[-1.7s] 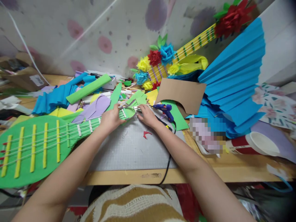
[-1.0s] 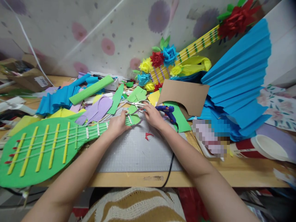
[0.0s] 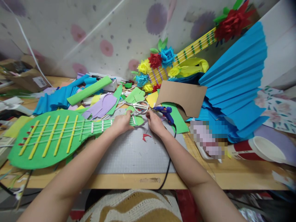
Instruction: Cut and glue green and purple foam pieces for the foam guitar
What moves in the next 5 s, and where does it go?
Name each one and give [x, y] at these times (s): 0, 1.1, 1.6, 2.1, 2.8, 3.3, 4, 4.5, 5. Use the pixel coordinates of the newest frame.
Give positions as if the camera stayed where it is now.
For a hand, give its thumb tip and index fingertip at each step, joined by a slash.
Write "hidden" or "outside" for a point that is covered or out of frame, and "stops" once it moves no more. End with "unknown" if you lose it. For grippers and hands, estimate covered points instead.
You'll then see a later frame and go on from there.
green foam guitar with yellow frets: [65, 136] [65, 136] [64, 136] [66, 120] [68, 120] stops
right hand: [150, 119]/[145, 114] [149, 120]/[144, 115] [149, 120]/[144, 115] [148, 120]/[144, 115] [148, 120]/[144, 116] [147, 120]/[144, 116] [147, 120]/[143, 116] [148, 119]/[144, 117] [143, 119]/[145, 115]

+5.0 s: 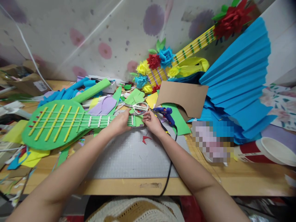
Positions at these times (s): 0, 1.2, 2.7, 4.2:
green foam guitar with yellow frets: [66, 125] [61, 127] [59, 130] [62, 132]
right hand: [143, 121]/[144, 116] [147, 105]/[144, 102] [149, 117]/[152, 118] [146, 122]/[147, 122]

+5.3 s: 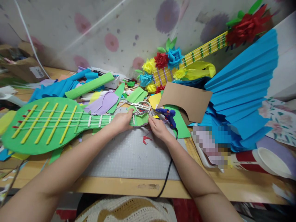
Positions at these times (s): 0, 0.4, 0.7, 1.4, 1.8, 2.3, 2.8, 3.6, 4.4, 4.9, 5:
small green foam rectangle: [144, 118] [144, 118] [144, 118] [144, 118] [143, 118] [144, 118] [144, 118] [144, 117] [157, 110] [138, 102] [136, 103]
blue hot glue gun: [168, 114] [168, 114] [168, 114] [168, 114] [168, 114] [168, 114] [168, 114] [168, 114] [168, 113] [168, 113] [172, 109]
left hand: [132, 126]/[132, 110] [132, 127]/[132, 110] [132, 127]/[132, 111] [132, 126]/[132, 113] [132, 126]/[132, 112] [132, 126]/[132, 112] [132, 127]/[133, 112] [134, 128]/[134, 111] [152, 108]/[155, 108] [141, 105]/[138, 101] [139, 106]/[134, 101]
right hand: [149, 119]/[143, 117] [149, 118]/[143, 117] [148, 118]/[146, 124] [148, 118]/[148, 124] [148, 118]/[149, 125] [149, 118]/[149, 124] [148, 117]/[149, 123] [148, 118]/[148, 123] [164, 108]/[162, 111] [164, 115]/[167, 114] [168, 111]/[168, 110]

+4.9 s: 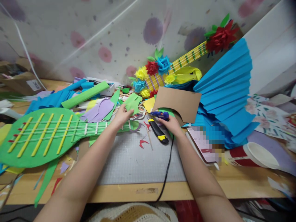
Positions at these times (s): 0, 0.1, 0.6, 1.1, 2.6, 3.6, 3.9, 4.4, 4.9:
small green foam rectangle: [132, 107] [131, 109] [131, 114] [132, 114] [133, 116] [129, 113] [124, 110] [124, 109] [127, 110]
blue hot glue gun: [162, 116] [165, 112] [156, 117] [156, 118] [158, 115] [164, 117] [166, 118] stops
left hand: [136, 110]/[132, 107] [133, 111]/[129, 106] [133, 113]/[132, 109] [133, 114]/[133, 108] [135, 116]/[135, 110] [132, 113]/[132, 107] [125, 109]/[123, 102] [125, 109]/[123, 101] [127, 111]/[122, 99]
right hand: [158, 118]/[161, 117] [161, 114]/[162, 114] [152, 121]/[155, 124] [151, 121]/[154, 124] [154, 118]/[157, 122] unknown

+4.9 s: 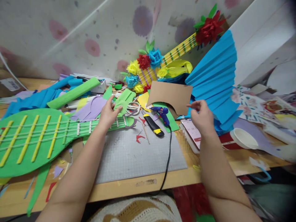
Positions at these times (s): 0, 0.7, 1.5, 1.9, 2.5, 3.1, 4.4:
green foam guitar with yellow frets: [46, 138] [46, 138] [36, 137] [31, 138] [36, 138] stops
curved green and purple foam headstock: [129, 121] [129, 121] [125, 116] [123, 117] [130, 123] stops
small green foam rectangle: [121, 107] [132, 106] [143, 112] [142, 113] [143, 112] [138, 119] [137, 122]
left hand: [122, 107]/[114, 96] [126, 111]/[123, 97] [120, 121]/[118, 105] [111, 115]/[111, 101] [132, 127]/[130, 107] [134, 131]/[128, 112] [134, 131]/[128, 111]
right hand: [192, 111]/[190, 104] [135, 104]/[135, 105] [145, 112]/[147, 113] [144, 113]/[145, 113] [145, 113]/[147, 113] [140, 121]/[142, 120] [136, 114]/[139, 119]

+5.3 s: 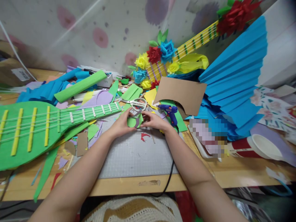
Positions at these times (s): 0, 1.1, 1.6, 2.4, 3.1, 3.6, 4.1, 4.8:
small green foam rectangle: [140, 120] [139, 119] [139, 119] [139, 121] [139, 121] [141, 119] [136, 114] [135, 115]
left hand: [137, 129]/[133, 107] [137, 129]/[135, 109] [132, 129]/[133, 108] [132, 131]/[134, 111] [131, 133]/[133, 111] [132, 130]/[134, 110] [140, 126]/[130, 108] [134, 117]/[133, 111]
right hand: [140, 127]/[137, 114] [140, 128]/[137, 118] [140, 128]/[137, 117] [140, 128]/[136, 118] [139, 129]/[136, 118] [140, 128]/[135, 115] [138, 121]/[139, 110] [138, 121]/[139, 115]

